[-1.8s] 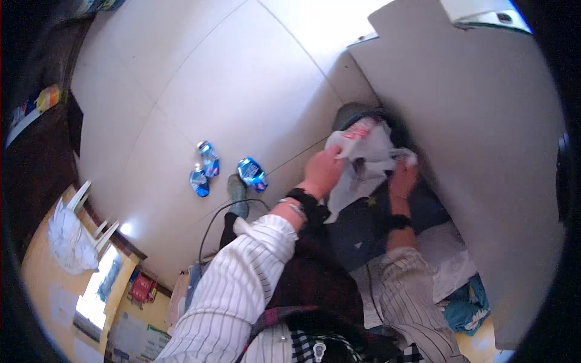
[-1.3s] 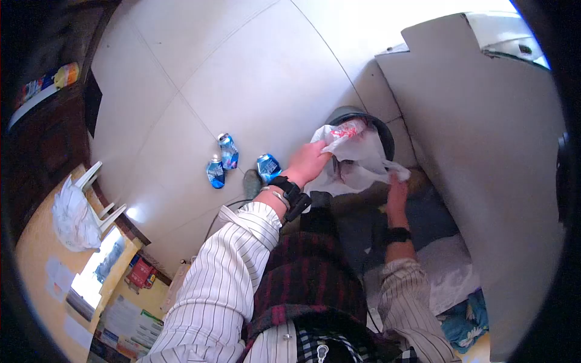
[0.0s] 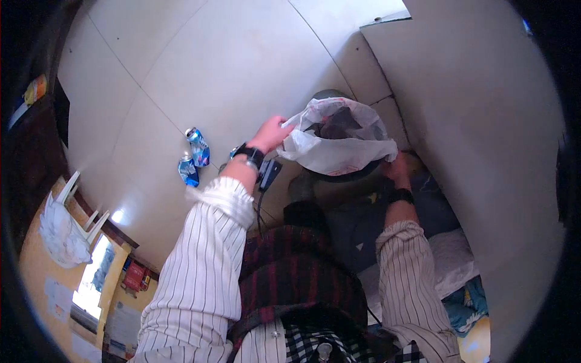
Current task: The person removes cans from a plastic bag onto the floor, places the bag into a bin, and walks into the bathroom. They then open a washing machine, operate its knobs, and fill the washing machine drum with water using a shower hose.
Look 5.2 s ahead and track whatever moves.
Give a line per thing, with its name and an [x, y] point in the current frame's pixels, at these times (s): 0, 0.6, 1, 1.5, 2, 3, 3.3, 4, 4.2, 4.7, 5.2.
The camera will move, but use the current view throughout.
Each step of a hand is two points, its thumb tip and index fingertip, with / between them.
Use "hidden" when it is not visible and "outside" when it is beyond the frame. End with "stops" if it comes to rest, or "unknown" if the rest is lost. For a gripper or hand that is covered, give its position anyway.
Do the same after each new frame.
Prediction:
left hand: [294, 123]/[287, 121] [309, 184]/[317, 169] [272, 156]/[277, 145] [207, 194]/[208, 189] [158, 243]/[160, 239] [164, 262]/[167, 258] [157, 258]/[160, 255] [168, 258]/[169, 256] [179, 252]/[183, 250] [155, 263]/[162, 261] [150, 258]/[152, 254]
right hand: [380, 152]/[384, 143] [373, 189]/[374, 183] [354, 172]/[348, 159] [352, 216]/[356, 204] [344, 280]/[352, 268] [289, 284]/[299, 266] [294, 294]/[303, 280] [272, 285]/[282, 269] [274, 278]/[285, 262] [255, 268]/[264, 249] [252, 292]/[259, 278]

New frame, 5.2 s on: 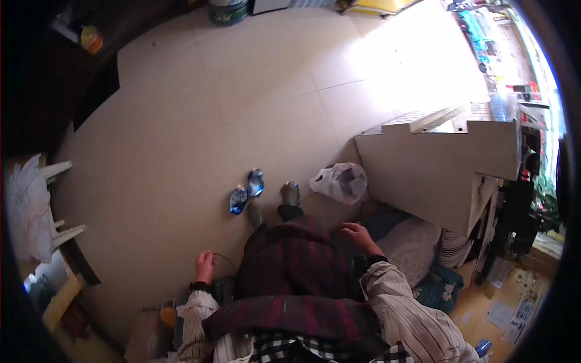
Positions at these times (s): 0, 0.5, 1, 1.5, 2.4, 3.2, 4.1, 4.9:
left hand: [210, 252]/[211, 250] [219, 250]/[220, 248] [229, 255]/[230, 252] [236, 242]/[236, 240] [233, 222]/[233, 221] [239, 224]/[239, 222] [216, 204]/[217, 204] [222, 253]/[223, 251]
right hand: [343, 228]/[342, 224] [352, 231]/[350, 227] [358, 211]/[354, 210] [362, 191]/[359, 195] [369, 194]/[364, 195] [367, 194]/[364, 194] [355, 189]/[351, 188] [349, 191]/[345, 190]

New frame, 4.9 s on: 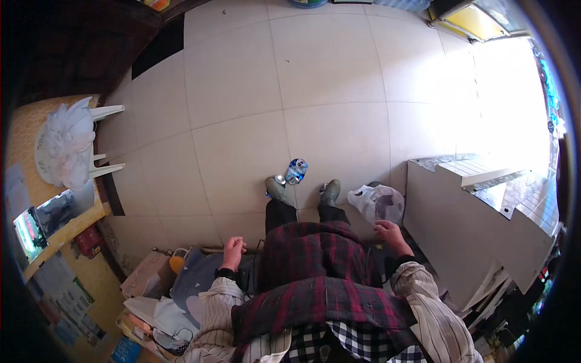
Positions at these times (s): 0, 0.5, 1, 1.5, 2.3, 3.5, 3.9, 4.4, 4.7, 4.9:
left hand: [239, 237]/[241, 235] [237, 238]/[239, 236] [252, 254]/[253, 252] [251, 247]/[253, 245] [231, 242]/[233, 241] [230, 254]/[231, 251] [232, 246]/[233, 244] [224, 241]/[227, 240] [234, 238]/[234, 235] [235, 223]/[235, 220]
right hand: [376, 224]/[373, 221] [365, 212]/[363, 208] [384, 213]/[382, 209] [377, 224]/[377, 221] [346, 228]/[346, 223] [344, 220]/[344, 217] [345, 231]/[347, 231] [332, 220]/[332, 221] [343, 226]/[344, 222] [346, 226]/[346, 222]

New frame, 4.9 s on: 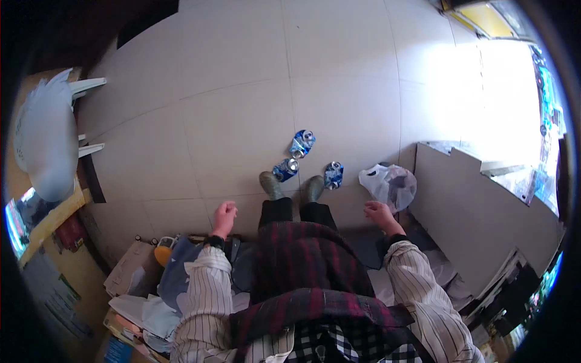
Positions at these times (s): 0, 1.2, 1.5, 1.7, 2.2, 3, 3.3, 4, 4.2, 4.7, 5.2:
left hand: [235, 206]/[234, 202] [141, 206]/[140, 204] [110, 186]/[111, 189] [105, 169]/[110, 170] [104, 80]/[106, 84] outside unknown
right hand: [365, 208]/[364, 203] [377, 164]/[374, 158] [353, 47]/[355, 45] outside outside unknown

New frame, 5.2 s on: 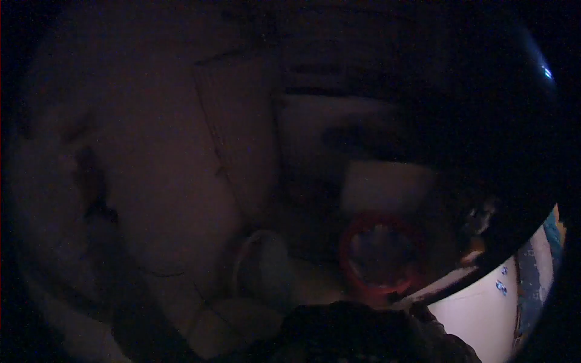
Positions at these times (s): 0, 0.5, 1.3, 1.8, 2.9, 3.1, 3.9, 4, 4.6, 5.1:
flexible metal shower hose: hidden hidden hidden hidden [275, 75] [275, 75] [275, 75] [275, 75] [268, 93] [285, 127]
left hand: [96, 159]/[88, 134] [83, 188]/[73, 162] [98, 166]/[86, 153] [223, 180]/[217, 165] [297, 105]/[294, 95] [309, 97]/[308, 86] [314, 98]/[310, 95] [314, 98]/[310, 95] [271, 101]/[263, 101] [300, 150]/[298, 155]
right hand: [423, 293]/[421, 293] [421, 327]/[420, 325] [400, 267]/[399, 266] [381, 195]/[381, 193] [338, 116]/[337, 111] [353, 120]/[355, 117] [351, 120]/[354, 118] [350, 120]/[352, 118] [352, 131]/[354, 127] [352, 131]/[355, 127]

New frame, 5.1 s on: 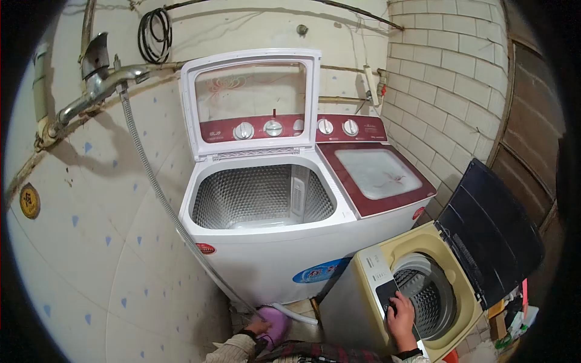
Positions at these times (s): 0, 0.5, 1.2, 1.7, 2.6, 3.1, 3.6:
flexible metal shower hose: [238, 299] [250, 203] [211, 235] [189, 224] hidden hidden [215, 217]
left hand: [273, 318]/[270, 321] [257, 181]/[275, 198] [212, 215]/[204, 215] [201, 203]/[199, 213] unknown
right hand: [391, 308]/[393, 299] [391, 308]/[394, 299] [392, 303]/[394, 295] [337, 128]/[334, 120] unknown

